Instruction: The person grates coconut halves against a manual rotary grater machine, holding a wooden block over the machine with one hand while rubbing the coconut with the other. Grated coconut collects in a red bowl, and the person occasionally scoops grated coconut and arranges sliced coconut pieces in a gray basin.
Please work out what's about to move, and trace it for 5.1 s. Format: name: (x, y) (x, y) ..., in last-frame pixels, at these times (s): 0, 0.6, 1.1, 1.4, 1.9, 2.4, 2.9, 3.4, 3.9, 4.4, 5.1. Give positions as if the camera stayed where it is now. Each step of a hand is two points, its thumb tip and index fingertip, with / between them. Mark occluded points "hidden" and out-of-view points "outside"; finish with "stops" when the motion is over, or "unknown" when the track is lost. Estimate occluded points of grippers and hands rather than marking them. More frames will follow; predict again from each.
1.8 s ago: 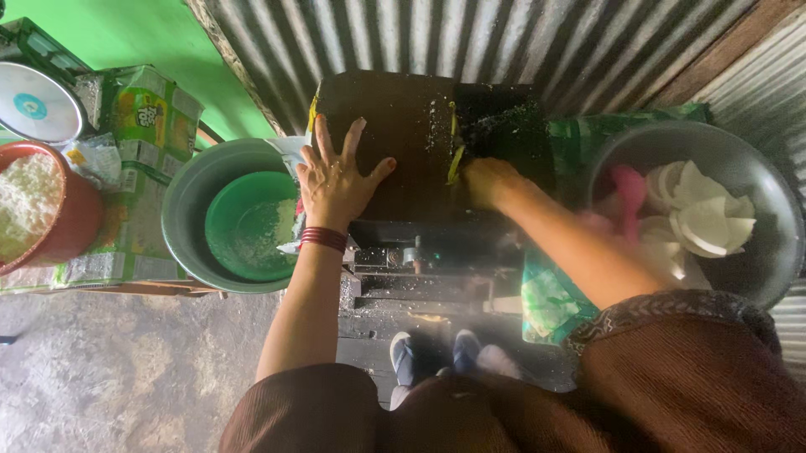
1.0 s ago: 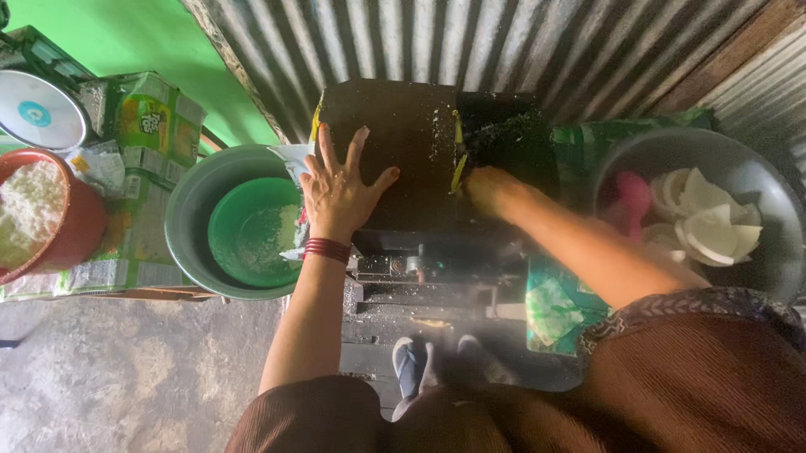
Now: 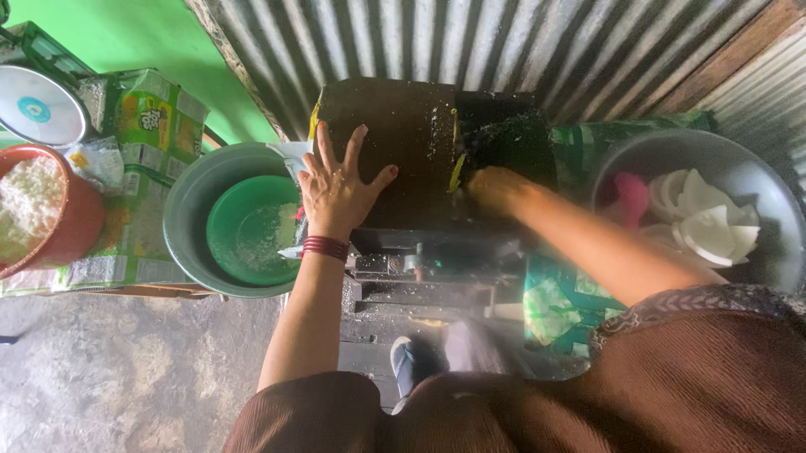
white coconut piece: (709, 232) (709, 232) (709, 232) (709, 232) (709, 232) (708, 230) (720, 211) (739, 166) (477, 173) (469, 180) (477, 182)
right hand: (457, 202)/(470, 208) (460, 217)/(471, 208) (466, 206)/(477, 202) (459, 218)/(470, 208) (676, 237)/(673, 220) (658, 242)/(675, 218) (692, 218)/(714, 207) (767, 192)/(758, 156) (484, 187)/(474, 168) (471, 190)/(462, 164) (481, 188)/(470, 163)

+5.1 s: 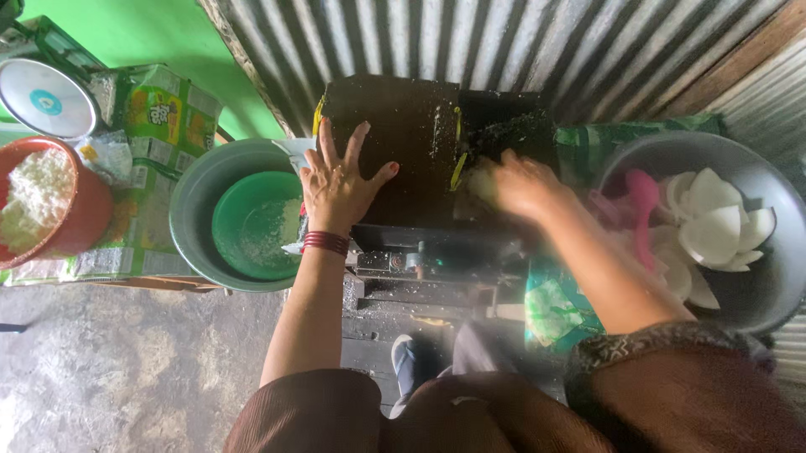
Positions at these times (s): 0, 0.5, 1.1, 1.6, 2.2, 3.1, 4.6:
white coconut piece: (480, 181) (467, 186) (470, 186) (466, 192) (470, 195) hidden hidden
right hand: (484, 187)/(474, 162) (465, 198)/(480, 180) (483, 193)/(485, 180) (463, 196)/(471, 198) (500, 190)/(500, 185) (483, 194)/(482, 186) (482, 194)/(481, 193)

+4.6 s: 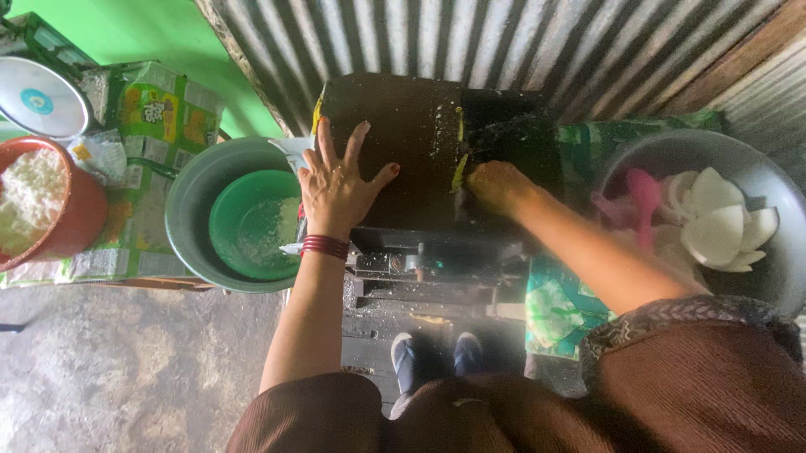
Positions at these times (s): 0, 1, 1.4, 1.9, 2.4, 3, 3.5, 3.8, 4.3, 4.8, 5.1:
white coconut piece: (714, 235) (731, 229) (713, 243) (532, 177) (478, 170) (474, 176) (473, 183) (470, 187) (470, 186) (468, 189) (465, 191)
right hand: (482, 192)/(481, 191) (680, 209)/(682, 188) (680, 247)/(685, 219) (555, 154)/(532, 137) (492, 180)/(477, 144) (470, 184)/(473, 152) (500, 183)/(495, 165) (494, 181)/(493, 165) (499, 181)/(499, 181) (487, 188)/(484, 183) (486, 189)/(485, 187)

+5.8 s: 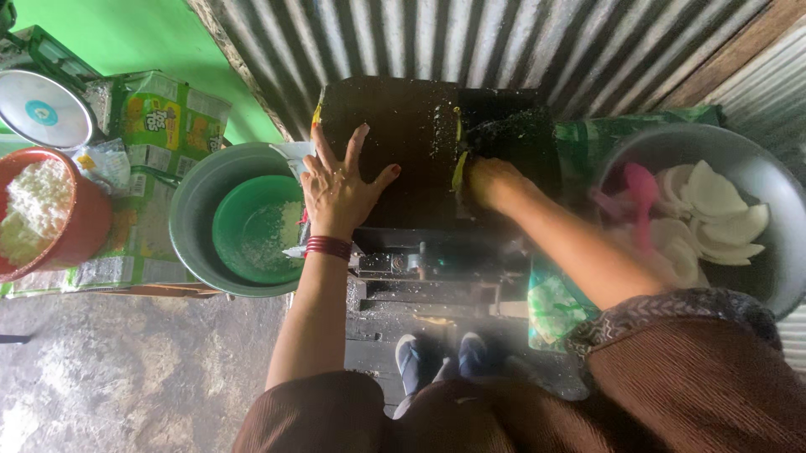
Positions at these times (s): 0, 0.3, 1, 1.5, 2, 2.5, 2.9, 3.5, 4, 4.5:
right hand: (480, 184)/(478, 183) (492, 188)/(492, 188) (485, 191)/(483, 187) (462, 201)/(469, 190) (479, 173)/(486, 179) (488, 186)/(488, 183) (480, 188)/(480, 185) (476, 166)/(467, 161) (656, 257)/(645, 235) (610, 215)/(618, 178)

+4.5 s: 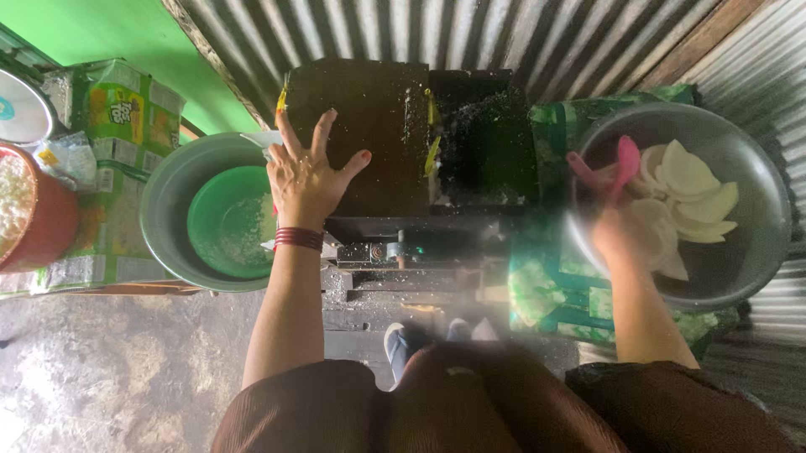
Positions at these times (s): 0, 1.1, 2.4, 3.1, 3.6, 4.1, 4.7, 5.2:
white coconut piece: (609, 226) (471, 159) (450, 163) (453, 168) (450, 171) (449, 175) hidden hidden
right hand: (589, 197)/(597, 160) (483, 177)/(476, 152) (459, 171)/(457, 163) (480, 167)/(472, 163) (456, 177)/(457, 158) (471, 170)/(469, 169) (462, 172)/(460, 170) (473, 169)/(472, 170)

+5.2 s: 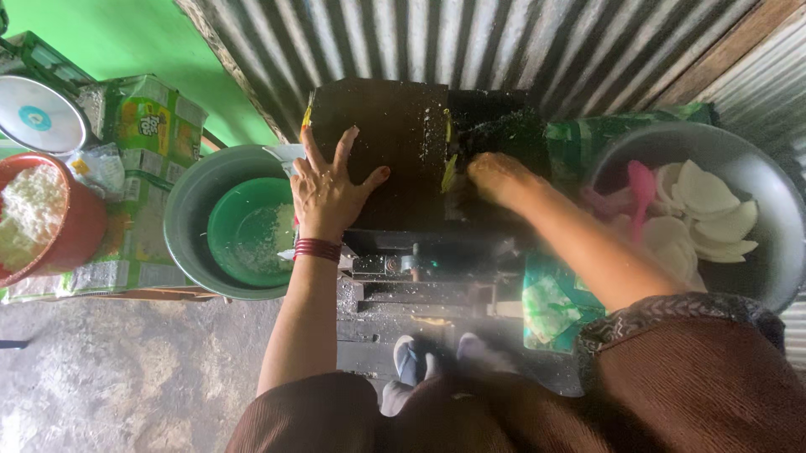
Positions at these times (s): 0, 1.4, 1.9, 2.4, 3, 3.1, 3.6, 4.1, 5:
white coconut piece: hidden hidden hidden (620, 242) (631, 239) (639, 235) (659, 224) (503, 156) (466, 171)
right hand: (486, 183)/(485, 184) (481, 192)/(479, 191) (463, 191)/(463, 193) (506, 161)/(499, 148) (617, 221)/(623, 206) (623, 224)/(629, 211) (682, 228)/(694, 212) (541, 166)/(537, 142) (478, 178)/(472, 159)

